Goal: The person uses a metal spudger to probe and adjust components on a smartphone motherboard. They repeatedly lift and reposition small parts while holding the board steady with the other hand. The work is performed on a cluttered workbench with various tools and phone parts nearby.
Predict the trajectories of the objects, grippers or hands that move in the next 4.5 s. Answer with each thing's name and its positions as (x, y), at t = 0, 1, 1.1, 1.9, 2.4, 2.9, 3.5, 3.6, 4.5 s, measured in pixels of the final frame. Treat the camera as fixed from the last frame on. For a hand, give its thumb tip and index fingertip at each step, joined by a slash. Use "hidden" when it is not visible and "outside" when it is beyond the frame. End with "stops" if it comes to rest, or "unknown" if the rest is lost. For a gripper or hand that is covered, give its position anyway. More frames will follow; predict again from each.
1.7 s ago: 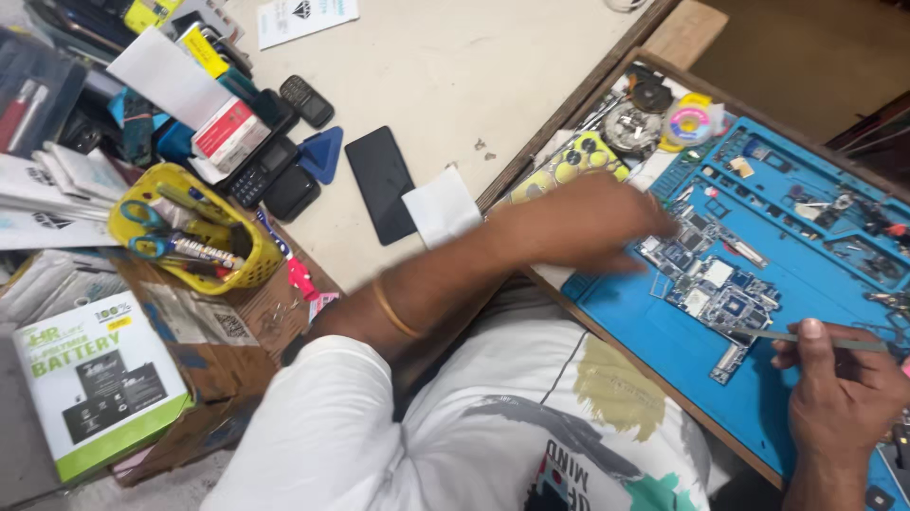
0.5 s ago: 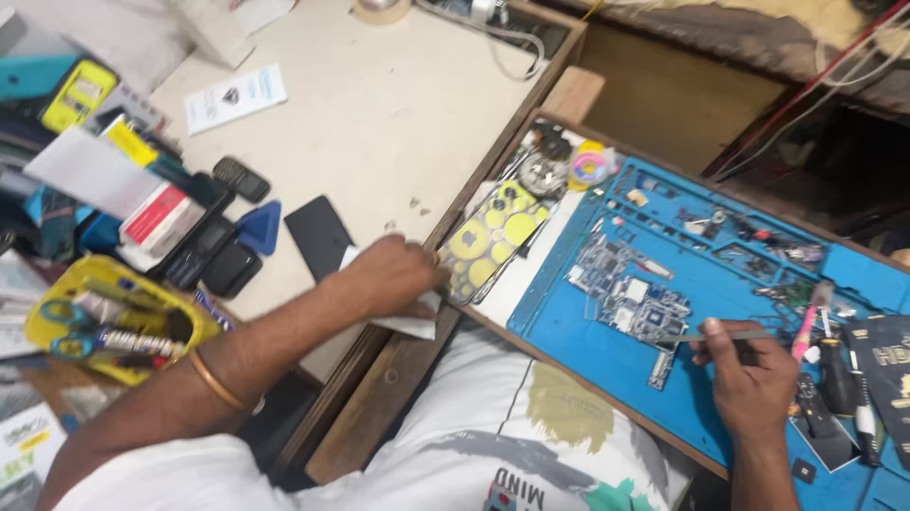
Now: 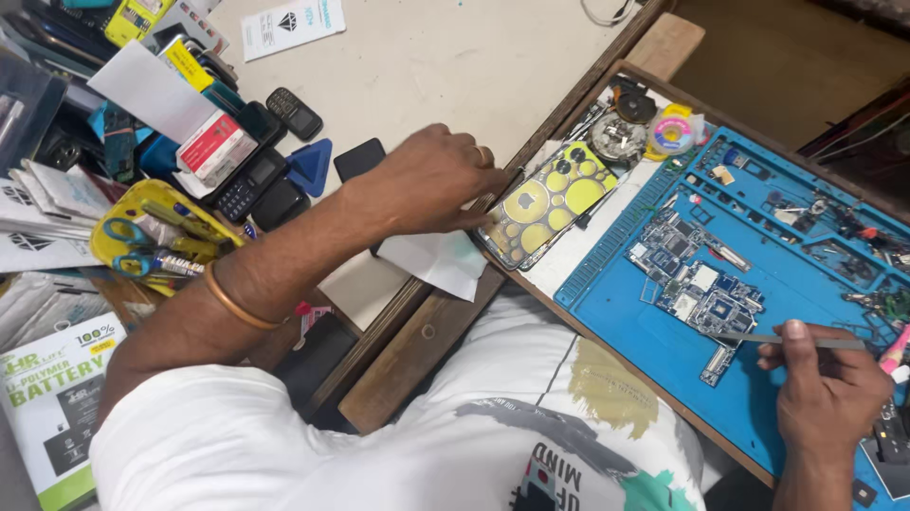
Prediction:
white folded paper: (431, 260) (447, 271) (448, 271) (429, 253) stops
thin metal spudger: (789, 341) (797, 344) (798, 344) (805, 345) (803, 349) (800, 353) (808, 342) (805, 340) outside
left hand: (488, 227)/(488, 187) (472, 281)/(483, 240) (473, 287)/(486, 239) (716, 431)/(731, 404) (727, 359)/(731, 324) (743, 364)/(751, 337) (745, 339)/(748, 332) (743, 334)/(749, 326) (736, 312)/(722, 298)
right hand: (793, 334)/(783, 337) (800, 332)/(791, 332) (802, 332)/(792, 332) (811, 339)/(795, 348) (834, 350)/(807, 355) (824, 343)/(792, 344) (836, 342)/(833, 331) (832, 343)/(828, 334) outside

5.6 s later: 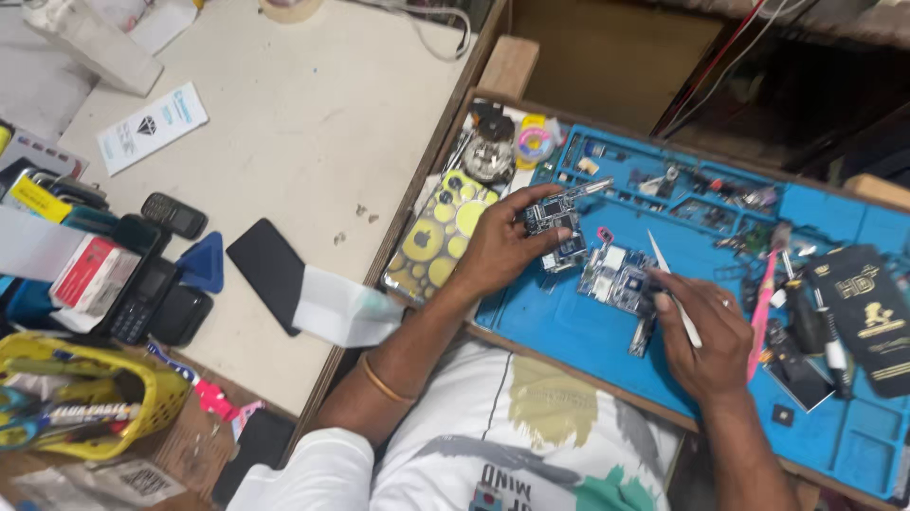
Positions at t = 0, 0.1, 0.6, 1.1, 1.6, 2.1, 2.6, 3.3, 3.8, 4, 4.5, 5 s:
thin metal spudger: (674, 290) (683, 289) (678, 309) (673, 303) (671, 308) (667, 308) (668, 297) (663, 311) (668, 296) (674, 294) (654, 308) (676, 296)
blue phone motherboard: (557, 224) (568, 219) (604, 245) stops
left hand: (565, 234)/(563, 191) (574, 218)/(568, 192) (597, 248)/(596, 223) (600, 261)/(602, 237) (598, 258)/(604, 233) (607, 272)/(607, 230) (603, 271)/(599, 227) (608, 281)/(607, 231) (611, 280)/(613, 236) (608, 274)/(606, 229) (603, 272)/(598, 214) (604, 270)/(599, 220)
right hand: (660, 295)/(658, 273) (677, 296)/(673, 274) (665, 301)/(660, 278) (670, 299)/(659, 278) (661, 303)/(651, 282) (655, 301)/(647, 282) (668, 296)/(657, 276) (652, 303)/(643, 283) (677, 292)/(662, 275) (680, 289)/(667, 270) (646, 307)/(641, 286) (677, 297)/(669, 280)

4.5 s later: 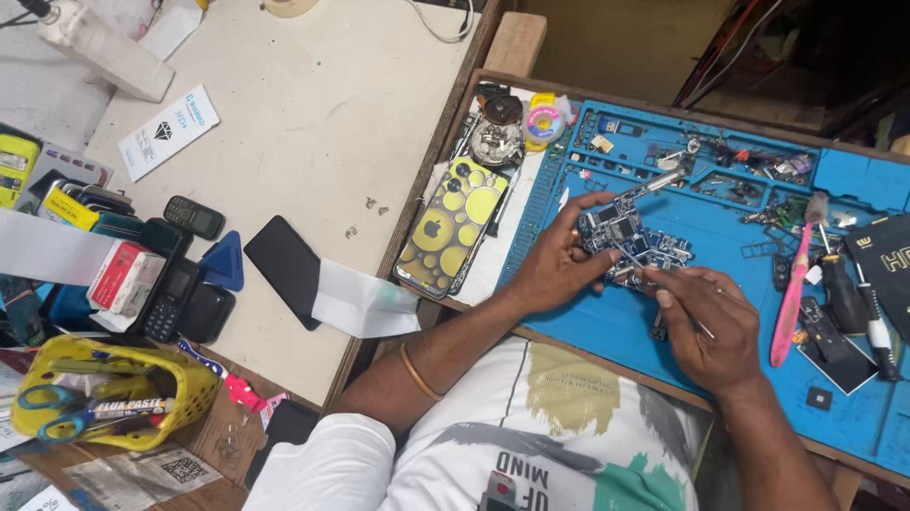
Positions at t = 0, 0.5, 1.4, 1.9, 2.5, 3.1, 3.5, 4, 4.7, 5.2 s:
thin metal spudger: (668, 292) (691, 279) (684, 281) (671, 289) (668, 295) (685, 286) (679, 290) (679, 292) (641, 307) (711, 312)
blue phone motherboard: (616, 231) (623, 234) (630, 241) (628, 243) (633, 252) (630, 248) (631, 252) (634, 247) stops
left hand: (615, 258)/(608, 198) (616, 256)/(609, 203) (621, 261)/(622, 218) (617, 265)/(617, 222) (611, 244)/(622, 231) (606, 245)/(613, 240) (607, 249)/(618, 240) (605, 242)/(625, 217) (607, 246)/(623, 221) (606, 241)/(621, 214)
right hand: (661, 292)/(654, 271) (693, 280)/(684, 263) (693, 275)/(682, 259) (666, 289)/(659, 270) (657, 292)/(652, 273) (661, 280)/(657, 264) (655, 285)/(654, 268) (656, 282)/(658, 268) (642, 298)/(630, 281) (696, 277)/(699, 271)

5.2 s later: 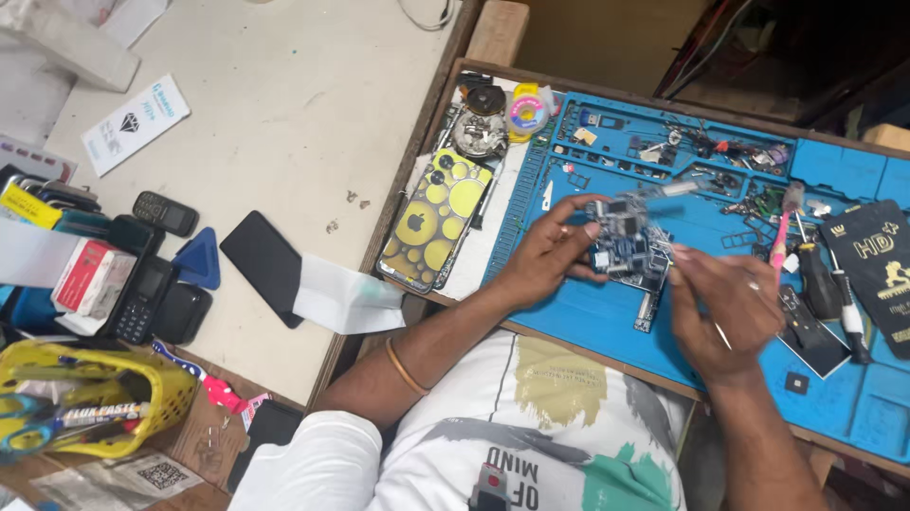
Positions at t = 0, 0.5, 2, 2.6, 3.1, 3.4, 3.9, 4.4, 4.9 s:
thin metal spudger: (697, 298) (661, 282) (650, 287) (670, 289) (680, 295) stops
blue phone motherboard: (621, 231) (619, 225) (618, 230) (610, 218) (598, 206) (600, 207) (600, 210) (600, 210) (606, 215)
left hand: (593, 229)/(607, 202) (597, 237)/(603, 202) (596, 238)/(605, 206) (583, 223)/(588, 193) (570, 209)/(572, 179) (573, 210)/(575, 179) (574, 212)/(576, 180) (574, 212)/(576, 180) (580, 219)/(585, 184)
right hand: (682, 263)/(685, 257) (638, 265)/(639, 255) (630, 270)/(631, 263) (648, 269)/(649, 263) stops

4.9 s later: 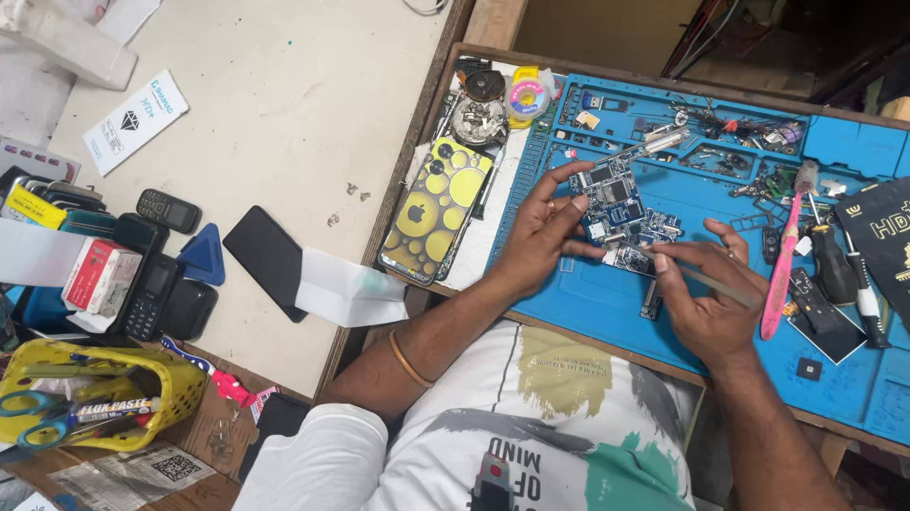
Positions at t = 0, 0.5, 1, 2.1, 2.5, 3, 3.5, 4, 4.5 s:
thin metal spudger: (695, 275) (704, 269) (682, 251) (686, 257) (672, 241) (665, 244) stops
blue phone motherboard: (611, 196) (613, 211) (622, 221) (618, 213) (622, 211) stops
left hand: (585, 201)/(590, 165) (583, 193)/(601, 179) (597, 204)/(607, 201) (589, 201)/(606, 175) (595, 206)/(609, 172) (595, 208)/(611, 178) stops
right hand: (658, 257)/(658, 250) (654, 254)/(657, 251) (652, 255)/(653, 252) (667, 248)/(665, 234) stops

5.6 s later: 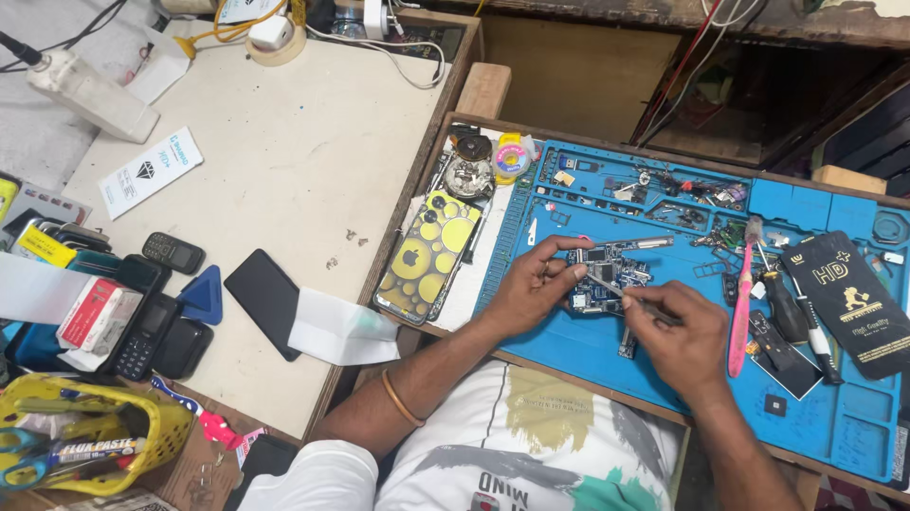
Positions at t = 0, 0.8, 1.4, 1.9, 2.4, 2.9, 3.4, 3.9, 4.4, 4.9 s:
left hand: (581, 272)/(590, 246) (578, 266)/(586, 241) (579, 269)/(588, 241) (578, 268)/(588, 245) (569, 259)/(584, 235) stops

